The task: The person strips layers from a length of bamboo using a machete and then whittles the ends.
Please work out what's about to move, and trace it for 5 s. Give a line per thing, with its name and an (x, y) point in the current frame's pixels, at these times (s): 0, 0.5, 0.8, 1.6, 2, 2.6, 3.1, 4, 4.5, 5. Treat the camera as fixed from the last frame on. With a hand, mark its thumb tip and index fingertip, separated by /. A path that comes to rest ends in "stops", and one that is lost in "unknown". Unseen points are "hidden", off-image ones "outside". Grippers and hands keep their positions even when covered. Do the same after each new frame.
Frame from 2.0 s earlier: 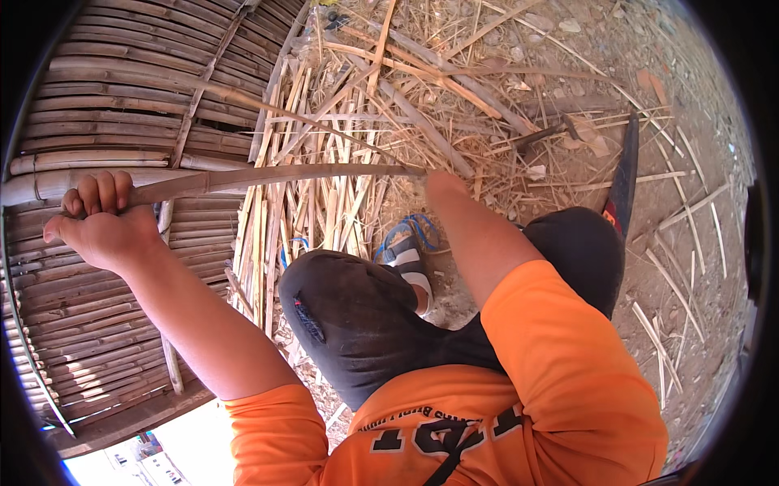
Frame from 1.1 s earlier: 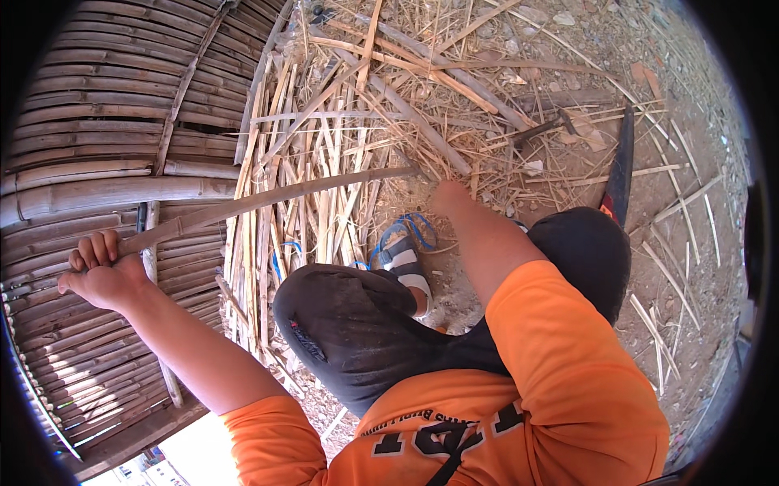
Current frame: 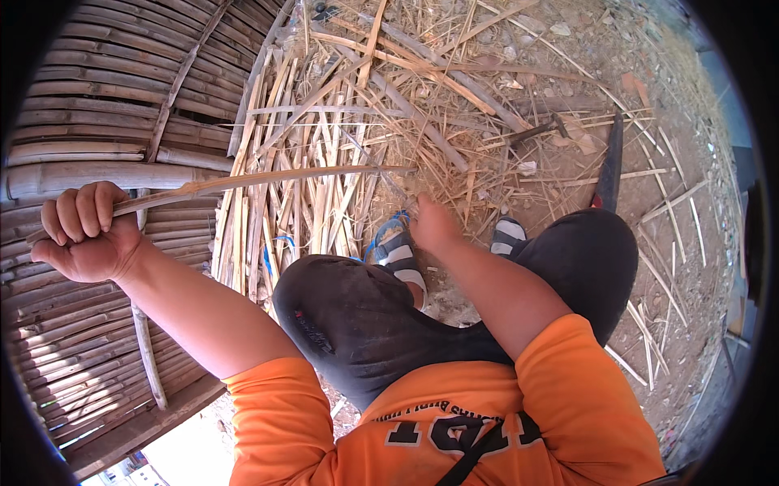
machete with wooden handle: (399, 191) (384, 165) (365, 165) (409, 176) (422, 192) (356, 168) (357, 167) (360, 183) (356, 151) (339, 145)
left hand: (35, 260)/(66, 242) (29, 262)/(55, 246) (24, 250)/(51, 238) (20, 243)/(50, 229) (21, 226)/(56, 219) (35, 254)/(62, 248) (12, 248)/(43, 208) (15, 201)/(45, 206) (20, 237)/(43, 233) (24, 235)/(38, 222)
right hand: (412, 223)/(421, 205) (419, 215)/(425, 196) (411, 215)/(416, 195) (430, 222)/(438, 206) (430, 230)/(439, 216) (399, 220)/(406, 202) (406, 218)/(415, 200) (402, 228)/(410, 212) (400, 218)/(408, 201) (387, 212)/(393, 192)

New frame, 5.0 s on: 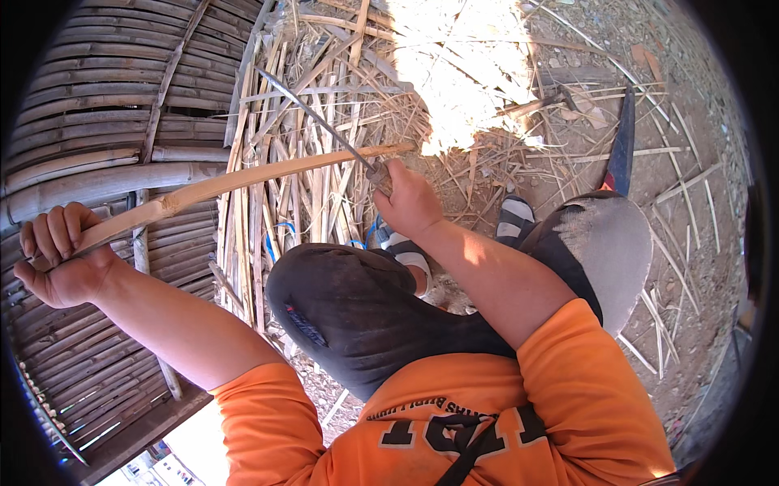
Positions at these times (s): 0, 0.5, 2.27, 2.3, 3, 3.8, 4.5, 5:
machete with wooden handle: (329, 129) (356, 139) (595, 68) (602, 73) (610, 80) (602, 77) (621, 88) (627, 87)
narrow grey-backed bamboo strip: (225, 182) (222, 185) (174, 229) (159, 237) (200, 266) hidden hidden hidden
right hand: (383, 195)/(389, 174) (396, 196)/(405, 182) (579, 112)/(586, 121) (582, 113)/(590, 122) (588, 110)/(595, 118) (576, 113)/(578, 117) (596, 123)/(597, 127) (612, 135)/(614, 139)

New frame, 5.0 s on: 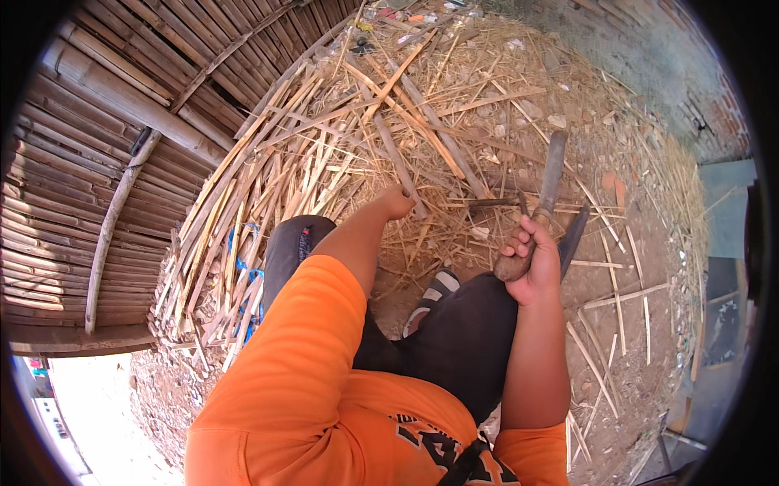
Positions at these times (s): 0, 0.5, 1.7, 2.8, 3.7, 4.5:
machete with wooden handle: (549, 185) (538, 176) (538, 171) (496, 148) (450, 119) (490, 112)
wide orange-brown bamboo strip: (392, 149) (392, 152) (394, 121) (278, 83) (250, 87) (279, 97)
left hand: (416, 202)/(404, 195) (431, 220)/(423, 209) (434, 168)/(421, 156) outside (136, 18)/(147, 6) (160, 28)/(139, 24)
right hand: (526, 217)/(528, 222) (520, 216)/(522, 224) (513, 209)/(515, 216) (465, 200)/(471, 204) (444, 201)/(449, 188) (488, 193)/(492, 192)

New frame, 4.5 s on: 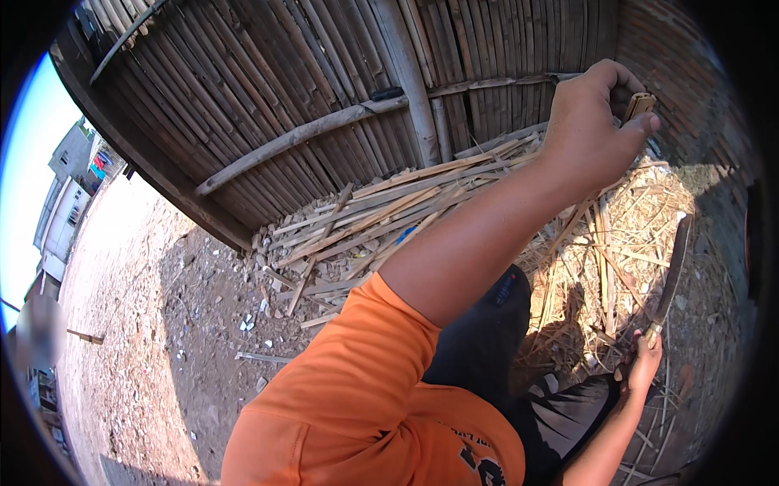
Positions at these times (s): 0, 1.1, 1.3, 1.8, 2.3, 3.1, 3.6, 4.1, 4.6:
machete with wooden handle: (671, 279) (722, 204) (733, 178) (722, 174) (715, 162) (720, 173) (717, 170) (702, 160) (690, 163)
wide orange-brown bamboo strip: (596, 188) (696, 205) (698, 204) (649, 210) (640, 212) (637, 211) (626, 201) (628, 205) (627, 209)
left hand: (649, 126)/(631, 95) (691, 217)/(684, 187) (694, 218)/(685, 187) (685, 205)/(681, 173) (674, 195)/(674, 168) (671, 183)/(671, 156) (657, 149)/(648, 127) stops
right hand: (640, 333)/(642, 333) (672, 232)/(678, 224) (668, 227)/(679, 214) (658, 208)/(668, 212) (652, 206)/(661, 204) (651, 200)/(663, 194) (673, 222)/(674, 223) (677, 276)/(671, 274) (667, 277)/(663, 275)

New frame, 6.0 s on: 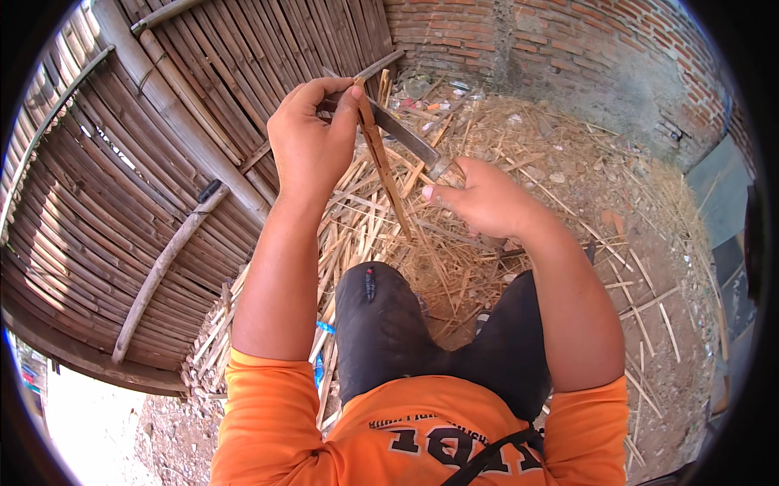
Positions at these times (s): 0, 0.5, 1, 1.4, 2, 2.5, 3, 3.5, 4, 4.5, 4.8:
machete with wooden handle: (399, 134) (399, 142) (397, 177) (399, 193) (390, 180) (418, 233) (399, 194) (381, 156) (412, 242) (410, 249) (369, 204)
wide orange-brown bamboo strip: (380, 158) (379, 165) (373, 167) (365, 162) (367, 172) (364, 173) (362, 168) (354, 171) (345, 168) (321, 179) (318, 180)
left hand: (357, 90)/(346, 86) (352, 98)/(339, 94) (339, 98)/(330, 94) (327, 97)/(319, 95) (318, 102)/(310, 101) (310, 111)/(303, 109) (273, 101)/(296, 79) (251, 83)/(272, 98) (262, 73)/(268, 90) (220, 96)/(236, 97) (214, 99)/(236, 96)
right hand: (431, 194)/(453, 189) (424, 198)/(440, 189) (417, 214)/(439, 202) (416, 234)/(433, 225) (411, 230)/(426, 222) (438, 268)/(446, 261) (422, 239)/(436, 231) (396, 213)/(408, 205) (418, 272)/(425, 270) (411, 275)/(418, 270) (384, 247)/(393, 241)

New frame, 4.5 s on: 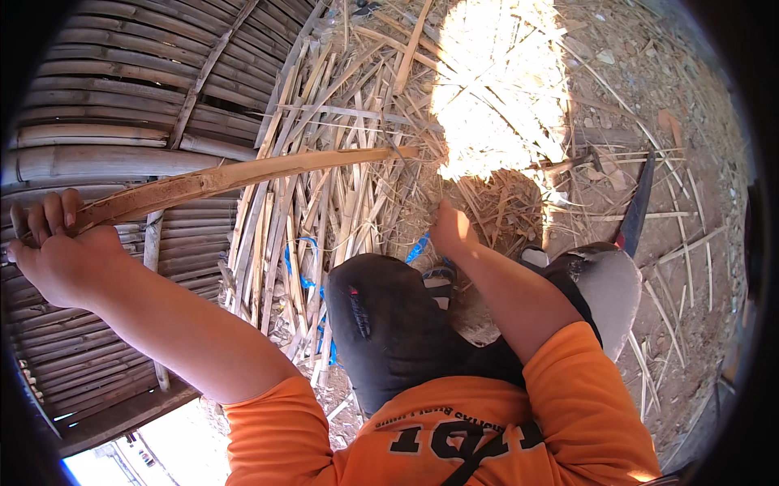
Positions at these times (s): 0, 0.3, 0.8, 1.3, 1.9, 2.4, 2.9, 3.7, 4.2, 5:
machete with wooden handle: (421, 181) (340, 147) (280, 178) (289, 177) (303, 155) (371, 165) (393, 185) (328, 178) (335, 182) (376, 179)
wide orange-brown bamboo strip: (231, 176) (227, 179) (220, 183) (222, 198) (227, 197) (237, 192) (242, 194) (239, 205) (244, 196) (246, 184)
left hand: (19, 242)/(30, 215) (18, 254)/(31, 208) (21, 267)/(37, 212) (31, 290)/(43, 234) (24, 299)/(37, 238) unknown
right hand: (429, 221)/(437, 209) (380, 212)/(392, 195) (357, 237)/(360, 210) (362, 237)/(368, 213) (372, 226)/(380, 202) (404, 219)/(411, 198) (416, 219)/(421, 202) (392, 228)/(396, 208) (390, 233)/(395, 215) (408, 224)/(412, 210)

